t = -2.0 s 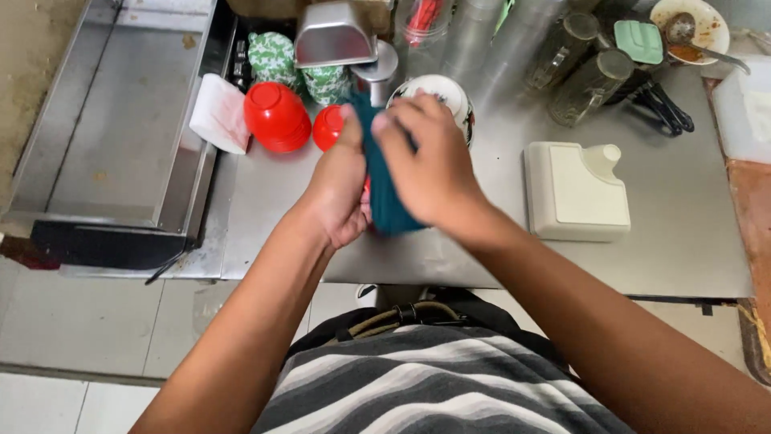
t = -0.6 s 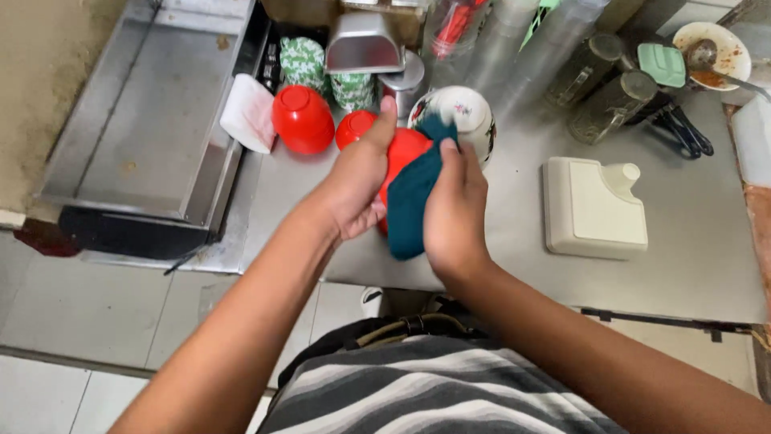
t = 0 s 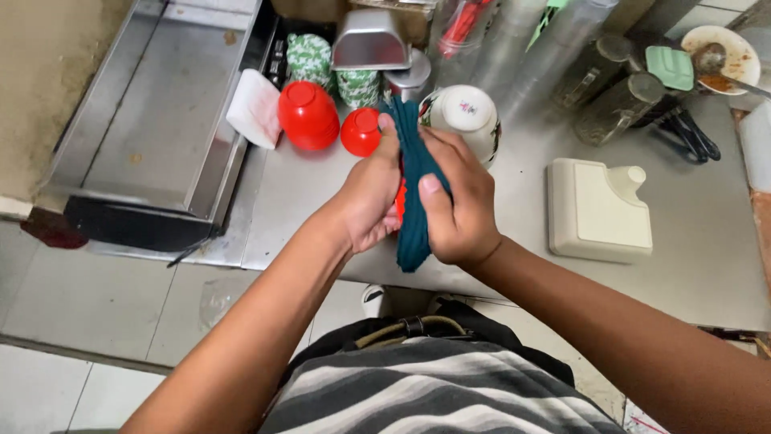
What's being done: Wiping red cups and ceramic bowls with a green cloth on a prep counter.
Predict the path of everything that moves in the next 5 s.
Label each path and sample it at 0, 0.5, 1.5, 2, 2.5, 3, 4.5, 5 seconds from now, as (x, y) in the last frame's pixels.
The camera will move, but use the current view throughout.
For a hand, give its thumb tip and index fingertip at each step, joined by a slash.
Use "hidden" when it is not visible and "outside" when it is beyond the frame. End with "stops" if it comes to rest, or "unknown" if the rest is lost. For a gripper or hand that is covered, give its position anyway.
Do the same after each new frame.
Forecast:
dark green cloth: (413, 187) (406, 192) (433, 210) (431, 206) (481, 210) (561, 193) (514, 149) (522, 146)
red plastic cup: (400, 199) (394, 198) (412, 189) (410, 209) (473, 182) (515, 159) (501, 202) (508, 201)
left hand: (384, 118)/(405, 179) (386, 125)/(412, 179) (405, 136)/(432, 182) (424, 147)/(439, 183) (475, 125)/(493, 165) (500, 101)/(520, 125) (441, 153)/(467, 171) (493, 144)/(477, 169)
right hand: (425, 169)/(417, 135) (417, 168)/(415, 141) (456, 162)/(422, 164) (465, 162)/(430, 168) (520, 169)/(484, 162) (556, 115)/(515, 129) (542, 134)/(505, 140) (533, 141)/(499, 145)

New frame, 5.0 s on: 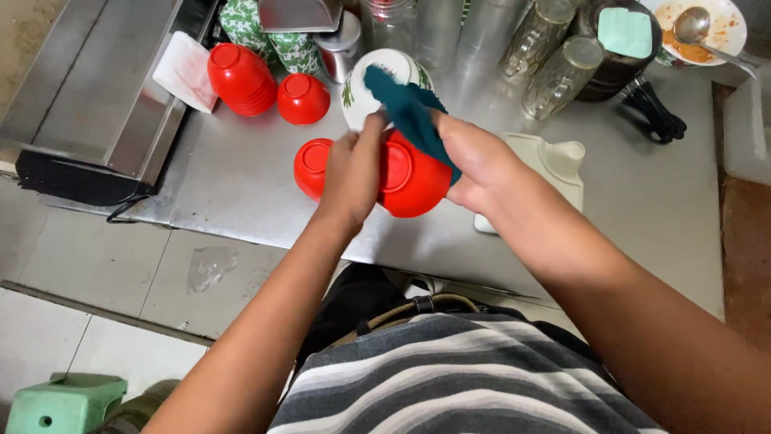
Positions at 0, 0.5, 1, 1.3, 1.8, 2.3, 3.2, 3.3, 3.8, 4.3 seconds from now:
dark green cloth: (412, 115) (380, 127) (377, 131) (362, 164) (373, 136) (368, 140) (371, 147) (373, 142) (373, 163) (391, 126)
red plastic cup: (411, 176) (393, 184) (392, 189) (391, 190) (390, 193) (392, 193) (382, 201) (383, 198) (392, 193) (401, 188)
left hand: (378, 112)/(387, 142) (334, 102)/(374, 103) (332, 111)/(376, 130) (321, 122)/(373, 115) (331, 114)/(378, 119) (319, 117)/(358, 112) (330, 127)/(378, 127) (330, 129)/(357, 139) (343, 126)/(387, 124) (350, 137)/(364, 141)
right hand: (414, 108)/(395, 114) (404, 112)/(377, 128) (391, 128)/(389, 140) (379, 154)/(362, 154) (389, 125)/(374, 140) (384, 132)/(369, 144) (391, 136)/(377, 151) (392, 134)/(374, 151) (390, 160)/(372, 158) (410, 118)/(394, 133)

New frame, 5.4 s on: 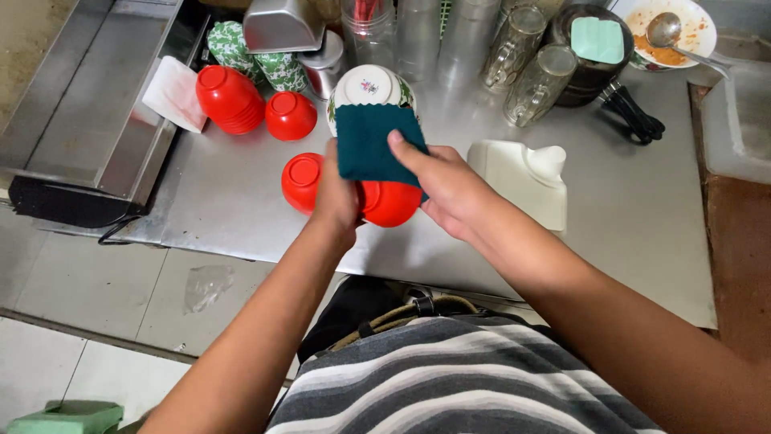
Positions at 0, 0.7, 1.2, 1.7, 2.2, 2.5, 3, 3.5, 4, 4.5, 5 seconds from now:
dark green cloth: (377, 143) (368, 161) (360, 175) (380, 131) (380, 132) (377, 155) (355, 152) (334, 117) (328, 129) (304, 145) (355, 216)
red plastic cup: (389, 200) (378, 213) (370, 223) (379, 189) (370, 182) (355, 179) (329, 160) (343, 174) (340, 185) (320, 190) (309, 206)
left hand: (336, 136)/(370, 141) (332, 132)/(357, 128) (328, 147)/(374, 148) (342, 149)/(373, 157) (334, 125)/(365, 152) (313, 140)/(348, 158) (292, 125)/(327, 141) (321, 120)/(354, 131) (325, 145)/(346, 153) (305, 168)/(327, 162) (317, 189)/(313, 208)
right hand: (397, 135)/(378, 151) (383, 161)/(369, 168) (377, 173)/(363, 178) (398, 126)/(375, 140) (365, 171)/(403, 124) (364, 175)/(391, 138) (352, 185)/(375, 137) (337, 139)/(338, 94) (323, 138)/(326, 124) (304, 165)/(309, 127) (321, 193)/(346, 192)

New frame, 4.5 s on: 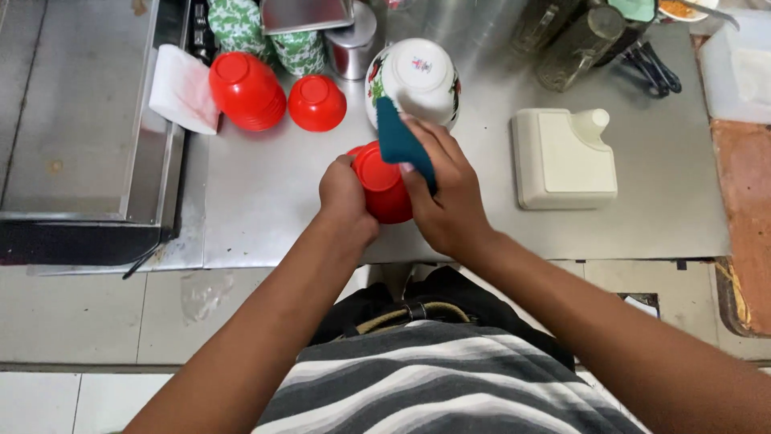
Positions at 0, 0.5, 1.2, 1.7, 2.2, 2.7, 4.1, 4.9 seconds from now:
dark green cloth: (402, 142) (428, 206) (444, 140) (330, 88) (330, 115) (323, 120) (478, 72) (536, 109)
red plastic cup: (383, 182) (381, 203) (368, 170) (364, 156) stops
red plastic cup: (317, 102) (317, 102) (317, 102) (309, 115) (302, 127) (296, 136) (476, 123) (493, 147)
left hand: (354, 158)/(374, 148) (377, 181)/(359, 199) (369, 155)/(331, 163) (304, 101)/(299, 70) (300, 121)/(293, 85) (313, 148)/(281, 129) (423, 81)/(444, 87) (453, 115)/(472, 123)
right hand: (406, 165)/(404, 122) (396, 187)/(406, 180) (429, 116)/(435, 116) (323, 56)/(320, 62) (324, 88)/(317, 96) (318, 94)/(310, 111) (509, 62)/(513, 72) (556, 101)/(519, 96)

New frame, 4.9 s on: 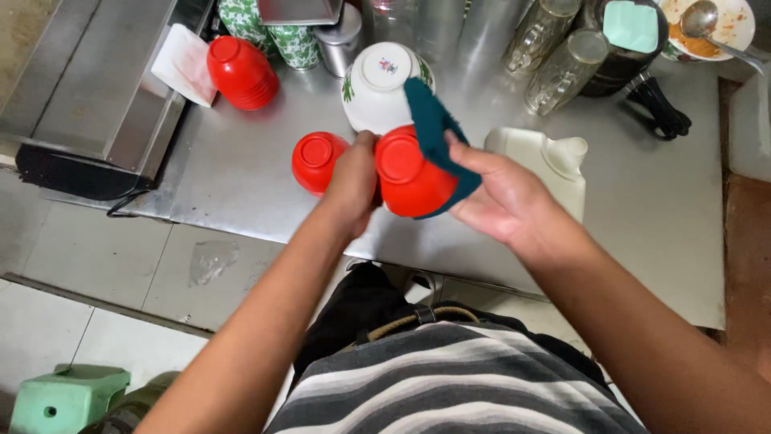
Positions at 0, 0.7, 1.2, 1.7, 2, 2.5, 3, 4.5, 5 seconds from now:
dark green cloth: (438, 139) (419, 146) (431, 140) (403, 171) (412, 151) (369, 164) (355, 135) (287, 134) (312, 117)
red plastic cup: (413, 171) (396, 173) (398, 168) (365, 165) (379, 153) (343, 148) (334, 164) (270, 145) (303, 170)
left hand: (376, 135)/(403, 147) (362, 144)/(388, 140) (368, 128)/(399, 135) (348, 116)/(366, 124) (352, 136)/(382, 129) (340, 106)/(374, 124) (312, 106)/(350, 127) (266, 107)/(309, 118) (278, 107)/(327, 137)
right hand: (453, 133)/(428, 125) (439, 142)/(420, 136) (445, 143)/(419, 127) (422, 151)/(389, 164) (419, 139)/(399, 135) (370, 152)/(359, 150) (346, 117)/(342, 121) (284, 122)/(288, 132) (300, 112)/(302, 139)

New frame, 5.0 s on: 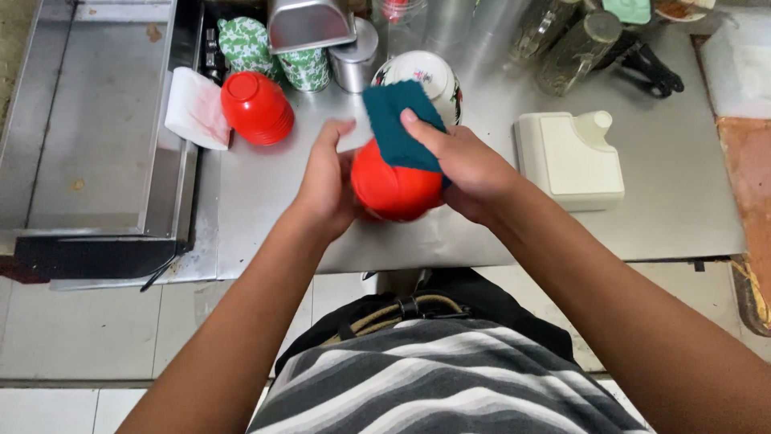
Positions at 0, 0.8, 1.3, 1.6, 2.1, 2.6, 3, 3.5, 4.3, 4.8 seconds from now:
dark green cloth: (404, 125) (431, 134) (418, 138) (437, 146) (464, 115) (476, 110) (474, 90) (499, 83) (488, 69) (521, 46)
red plastic cup: (395, 181) (410, 179) (396, 184) (409, 194) (429, 161) (428, 139) (409, 123) (438, 110) (443, 106) (466, 75)
left hand: (348, 122)/(397, 143) (380, 124)/(390, 152) (359, 136)/(399, 139) (387, 108)/(413, 127) (393, 113)/(429, 124) (401, 108)/(425, 104) (395, 92)/(423, 81) (410, 72)/(441, 69) (410, 54)/(439, 55) (467, 31)/(466, 63)
right hand: (401, 123)/(385, 150) (431, 122)/(397, 138) (431, 135)/(405, 152) (452, 137)/(418, 148) (475, 113)/(439, 117) (489, 90)/(449, 102) (479, 76)/(443, 77) (505, 61)/(465, 60) (497, 53)/(461, 65) (499, 77)/(483, 78)

